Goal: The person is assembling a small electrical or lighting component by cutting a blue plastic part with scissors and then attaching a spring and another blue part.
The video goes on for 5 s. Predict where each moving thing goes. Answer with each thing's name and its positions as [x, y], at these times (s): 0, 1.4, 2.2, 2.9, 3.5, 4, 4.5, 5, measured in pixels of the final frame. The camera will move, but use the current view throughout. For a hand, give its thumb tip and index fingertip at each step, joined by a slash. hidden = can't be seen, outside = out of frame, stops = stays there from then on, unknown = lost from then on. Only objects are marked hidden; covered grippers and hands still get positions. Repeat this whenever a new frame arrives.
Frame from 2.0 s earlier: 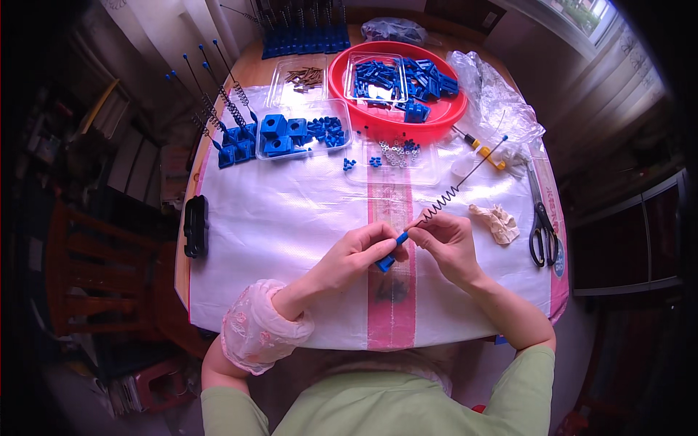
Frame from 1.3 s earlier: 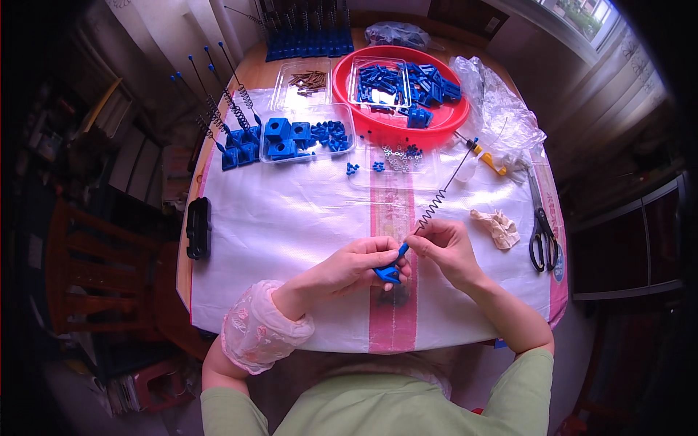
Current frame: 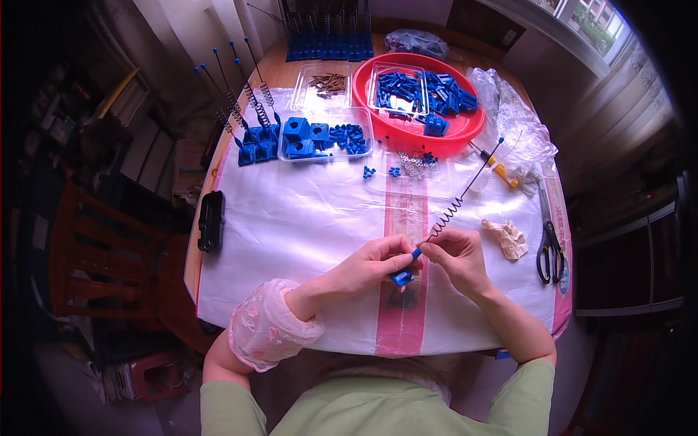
spring antenna with blue base: [443, 221] [446, 219] [447, 230] [404, 186] [360, 162] [348, 163] [355, 166] [360, 167]
clear plastic tray of brass pieces: [324, 86] [324, 86] [324, 86] [324, 86] [324, 86] [322, 90] [315, 86] [316, 102]
left hand: [411, 255]/[415, 261] [409, 251]/[421, 244] [410, 252]/[420, 254] [387, 218]/[395, 219] [351, 194]/[365, 197] [344, 197]/[362, 205] [347, 197]/[367, 207] [353, 198]/[370, 206]
right hand: [423, 248]/[420, 246] [425, 245]/[423, 241] [423, 255]/[422, 248] [458, 216]/[454, 198] [368, 88]/[371, 90] [324, 65]/[320, 59] [327, 68]/[325, 61] [339, 81]/[340, 75]

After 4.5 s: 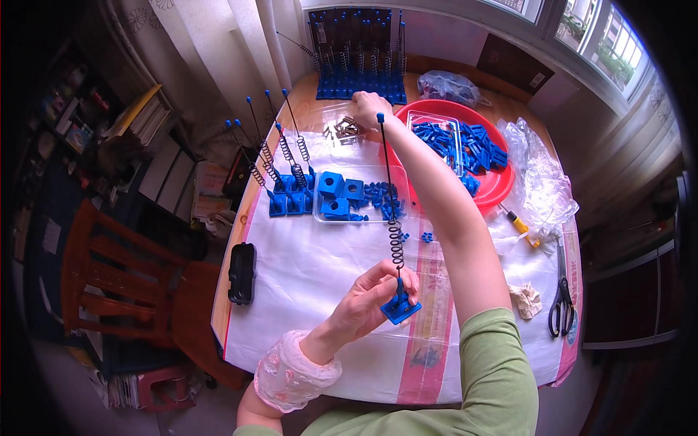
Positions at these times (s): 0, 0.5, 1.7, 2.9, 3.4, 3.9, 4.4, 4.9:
spring antenna with blue base: [396, 245] [400, 247] [407, 245] [404, 249] [413, 244] [412, 244] stops
black-handled scissors: [563, 284] [563, 284] [563, 284] [563, 284] [561, 283] [565, 289] [572, 293] [481, 286]
clear plastic tray of brass pieces: [345, 130] [346, 148] [352, 147] [358, 149] stops
left hand: [388, 277]/[405, 286] [392, 277]/[407, 284] [399, 279]/[410, 277] [400, 269]/[408, 271] [405, 275]/[413, 277] [406, 276]/[412, 277] [404, 276]/[410, 276] [403, 273]/[409, 271]
right hand: [358, 112]/[356, 103] [371, 128]/[371, 121] [371, 131]/[370, 123] [565, 308]/[570, 297] [559, 310]/[572, 299] [561, 313]/[575, 303] [567, 321]/[583, 296] [496, 314]/[500, 280]

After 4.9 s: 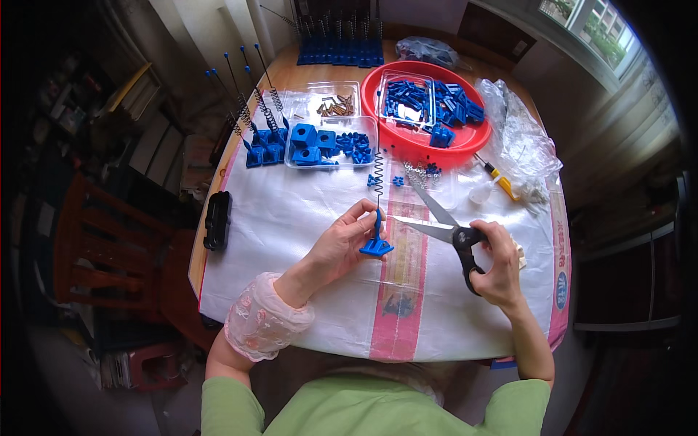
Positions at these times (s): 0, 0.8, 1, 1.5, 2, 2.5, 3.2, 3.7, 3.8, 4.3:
black-handled scissors: [459, 235] [445, 247] stops
right hand: [475, 265]/[478, 227] [462, 272]/[462, 235] stops

